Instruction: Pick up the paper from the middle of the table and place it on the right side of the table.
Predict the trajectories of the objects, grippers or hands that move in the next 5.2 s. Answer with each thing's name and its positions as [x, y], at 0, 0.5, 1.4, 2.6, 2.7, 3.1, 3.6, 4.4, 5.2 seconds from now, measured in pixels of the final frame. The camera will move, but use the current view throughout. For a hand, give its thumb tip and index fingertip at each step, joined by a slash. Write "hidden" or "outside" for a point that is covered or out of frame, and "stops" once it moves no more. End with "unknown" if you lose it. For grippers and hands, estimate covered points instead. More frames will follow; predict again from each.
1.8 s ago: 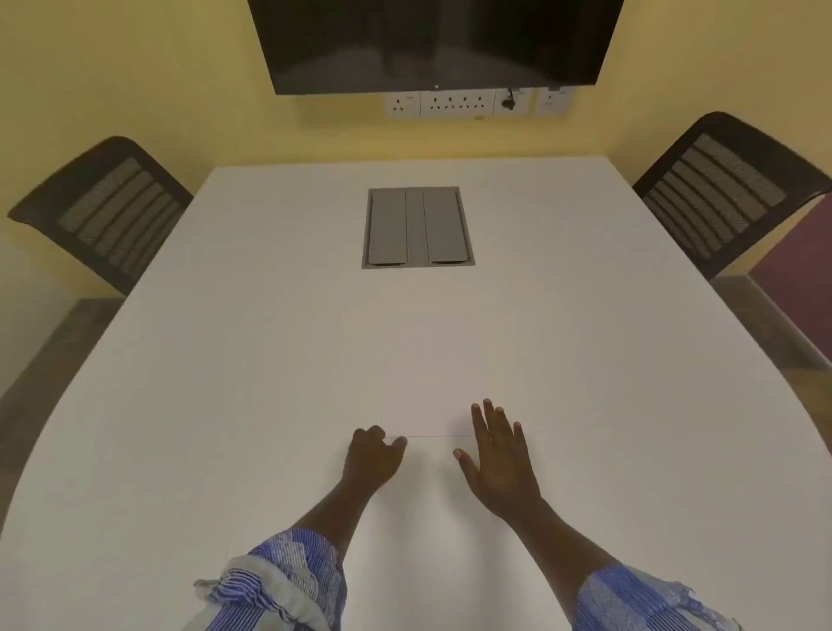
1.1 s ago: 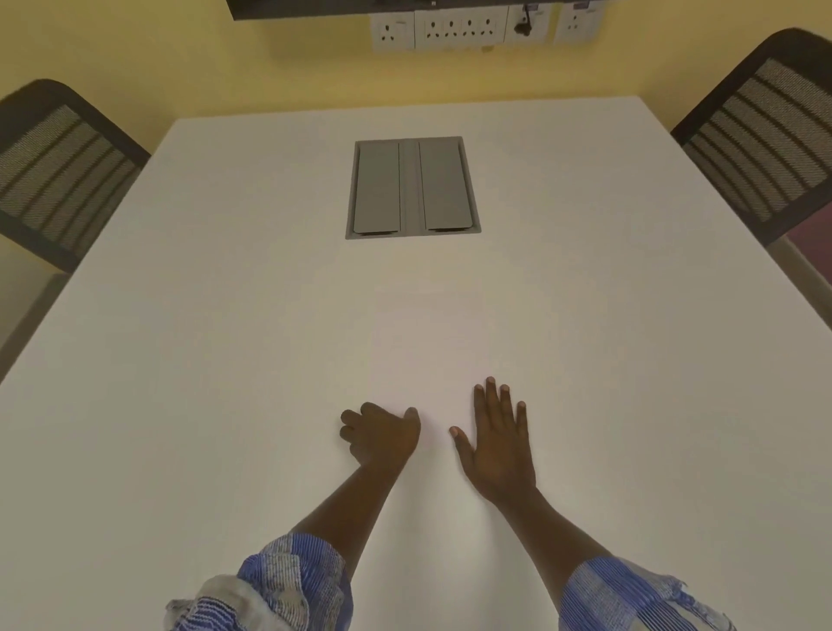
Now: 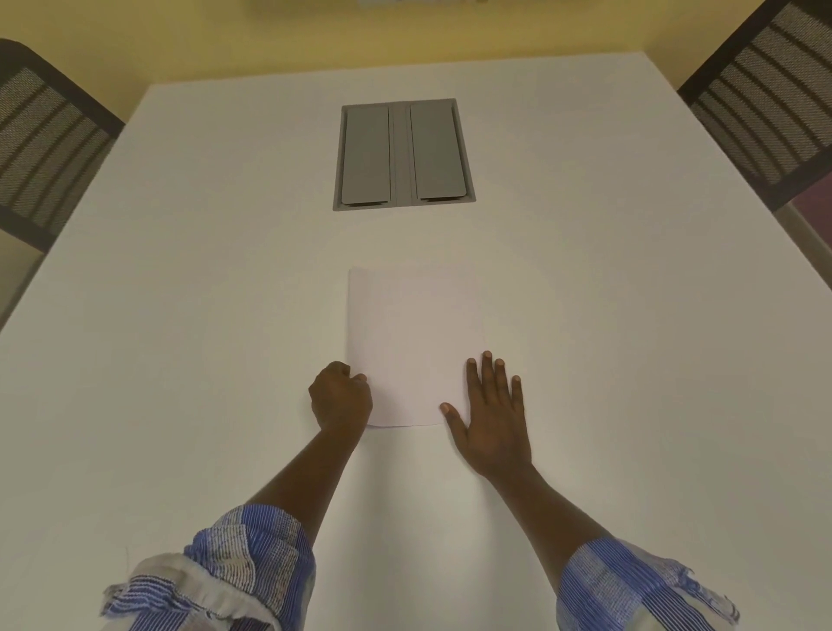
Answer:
white paper sheet: [416, 345] [389, 340] [521, 544] hidden hidden hidden outside outside outside
left hand: [358, 376]/[352, 379] [323, 381]/[323, 387] outside unknown
right hand: [450, 404]/[477, 363] [447, 394]/[484, 357] outside unknown

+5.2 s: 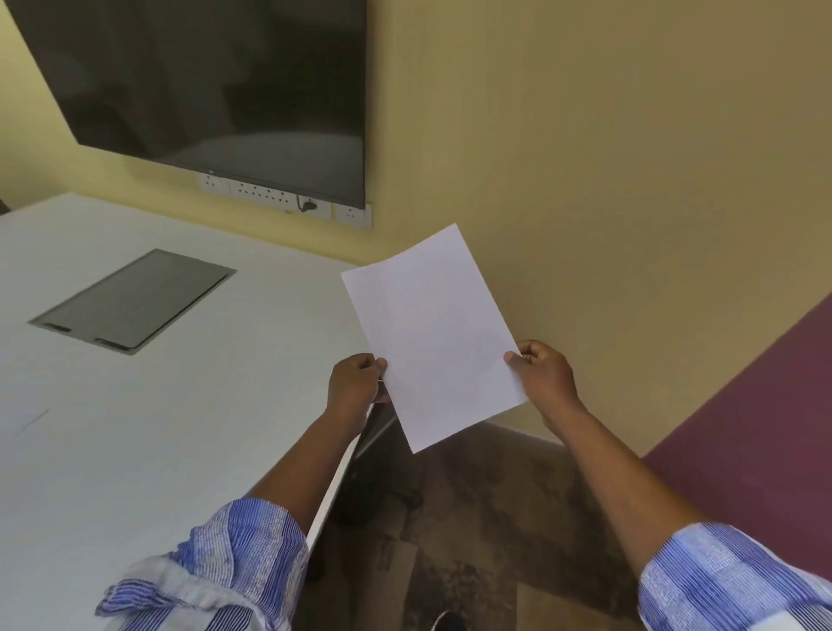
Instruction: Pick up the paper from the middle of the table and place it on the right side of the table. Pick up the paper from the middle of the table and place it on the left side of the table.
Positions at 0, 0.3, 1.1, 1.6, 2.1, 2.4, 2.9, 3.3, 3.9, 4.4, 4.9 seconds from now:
white paper sheet: [434, 336] [379, 292] [314, 351] [315, 360] [309, 349] stops
left hand: [379, 362]/[386, 373] [343, 332]/[353, 339] [292, 383]/[296, 381] [296, 381]/[299, 383] [319, 378]/[289, 369] [320, 377]/[290, 368] [314, 355]/[279, 350] [311, 380]/[268, 372] [223, 498]/[161, 470] outside outside
right hand: [508, 354]/[505, 359] [446, 284]/[440, 288] [354, 326]/[353, 328] [360, 330]/[356, 332] [348, 349]/[347, 335] [349, 351]/[347, 336] [326, 333]/[327, 316] [308, 351]/[308, 327] [237, 476]/[249, 431] outside/[118, 589] outside

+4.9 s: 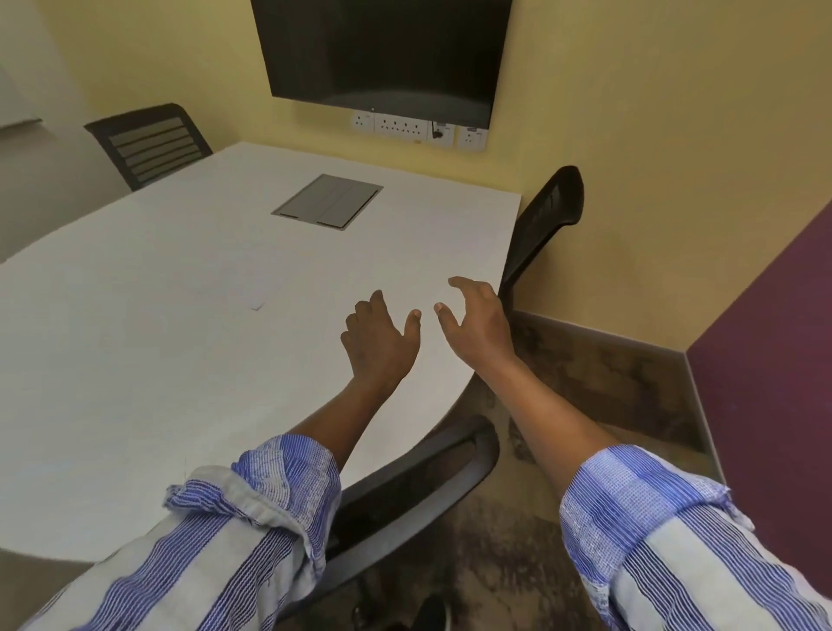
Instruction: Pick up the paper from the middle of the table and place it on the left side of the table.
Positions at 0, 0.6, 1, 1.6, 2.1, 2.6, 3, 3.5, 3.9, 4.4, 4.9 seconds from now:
white paper sheet: [234, 276] [234, 276] [234, 276] [234, 276] [234, 276] [234, 276] [234, 276] [256, 272] [248, 257] [224, 236] [183, 243]
left hand: [413, 310]/[377, 295] [210, 349]/[191, 327] [120, 322]/[112, 305] [138, 289]/[132, 284] [180, 273]/[174, 272] [213, 283]/[200, 280] [218, 276]/[205, 276] [214, 269]/[211, 271] [204, 259]/[202, 259] [170, 238]/[168, 242] [130, 244]/[131, 249]
right hand: [437, 303]/[451, 280] [250, 345]/[277, 315] [152, 322]/[182, 298] [175, 291]/[199, 276] [203, 282]/[221, 272] [232, 291]/[256, 286] [237, 302]/[257, 293] [237, 302]/[257, 292] [243, 277]/[268, 278] [236, 272]/[244, 275] [206, 287]/[213, 286]

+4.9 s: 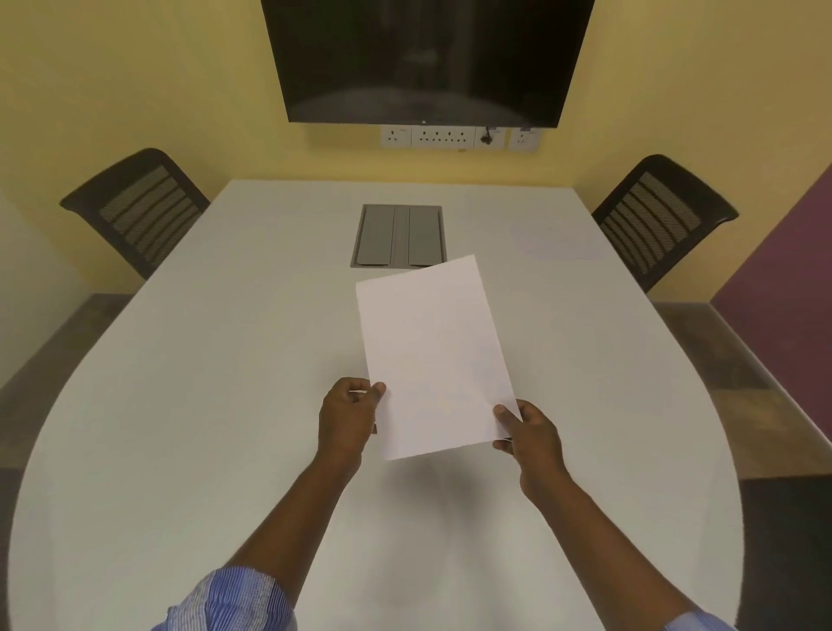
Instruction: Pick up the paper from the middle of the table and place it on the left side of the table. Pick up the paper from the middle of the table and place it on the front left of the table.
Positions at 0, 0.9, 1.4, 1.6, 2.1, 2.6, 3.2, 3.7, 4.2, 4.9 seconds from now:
white paper sheet: [433, 358] [528, 444] [582, 482] [586, 495] [585, 506] [585, 506] [638, 470] stops
left hand: [379, 382]/[372, 386] [475, 452]/[470, 453] [546, 499]/[547, 503] [555, 505]/[557, 510] [564, 512]/[566, 522] [565, 513]/[568, 526] [529, 494]/[529, 515] [392, 422]/[386, 434] [383, 375]/[353, 383] [368, 361]/[361, 365]
right hand: [500, 409]/[497, 404] [652, 465]/[647, 463] [692, 479]/[689, 477] [689, 486]/[688, 488] [684, 494]/[692, 499] [683, 511]/[709, 502] [610, 471]/[629, 458] [464, 419]/[478, 400] [420, 386]/[438, 364] [422, 390]/[440, 367]

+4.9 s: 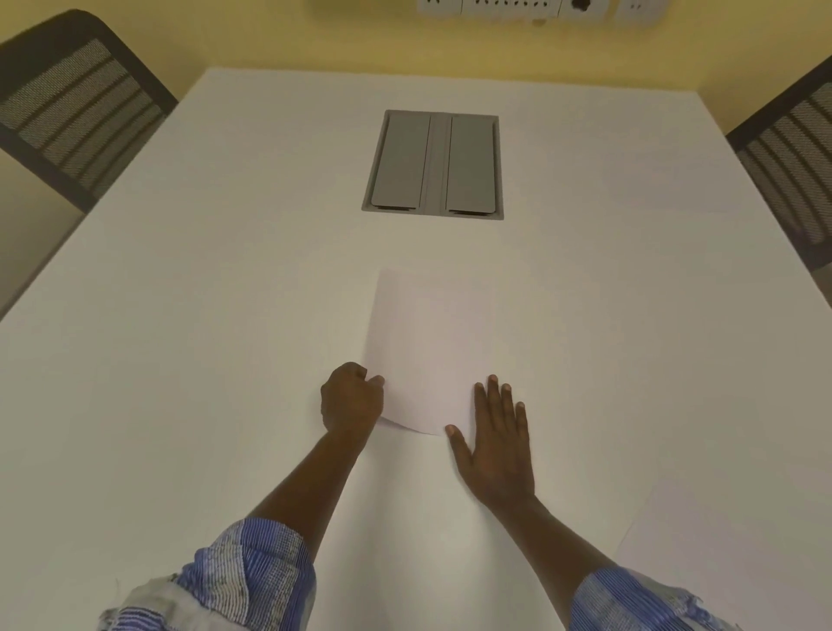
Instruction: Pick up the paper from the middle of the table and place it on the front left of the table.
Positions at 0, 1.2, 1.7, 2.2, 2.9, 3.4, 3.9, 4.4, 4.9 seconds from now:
white paper sheet: [432, 351] [439, 620] hidden hidden hidden outside outside outside [171, 117]
left hand: [376, 377]/[366, 379] outside unknown
right hand: [455, 426]/[484, 387] outside unknown

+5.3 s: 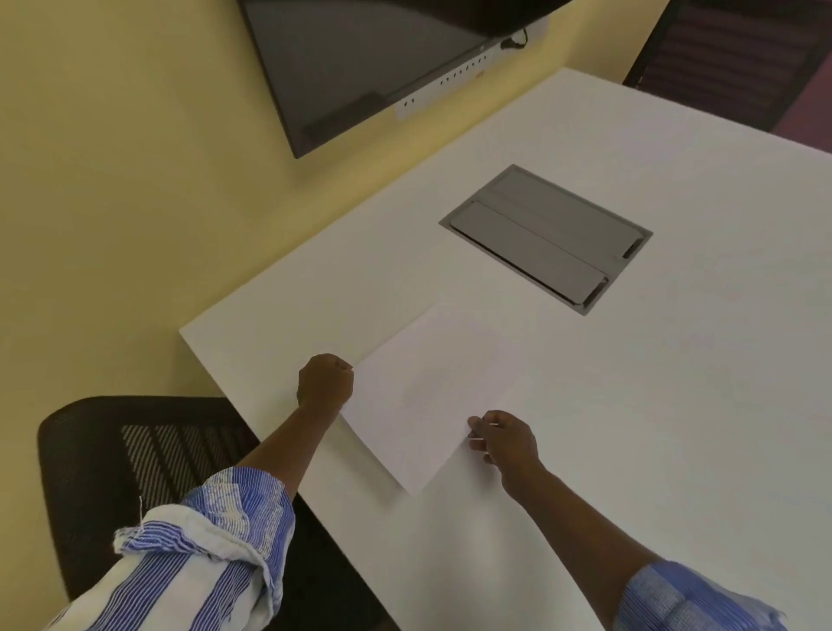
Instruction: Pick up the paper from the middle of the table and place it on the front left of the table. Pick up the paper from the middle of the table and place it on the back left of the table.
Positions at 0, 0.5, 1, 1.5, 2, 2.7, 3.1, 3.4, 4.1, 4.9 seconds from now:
left hand: [342, 374]/[348, 375] [345, 375]/[350, 376] [349, 383]/[347, 377] [370, 375]/[352, 366] [488, 400]/[470, 380] outside unknown
right hand: [472, 420]/[479, 432] [466, 414]/[475, 416] [465, 417]/[482, 411] [468, 416]/[490, 416] [553, 442]/[579, 435] unknown

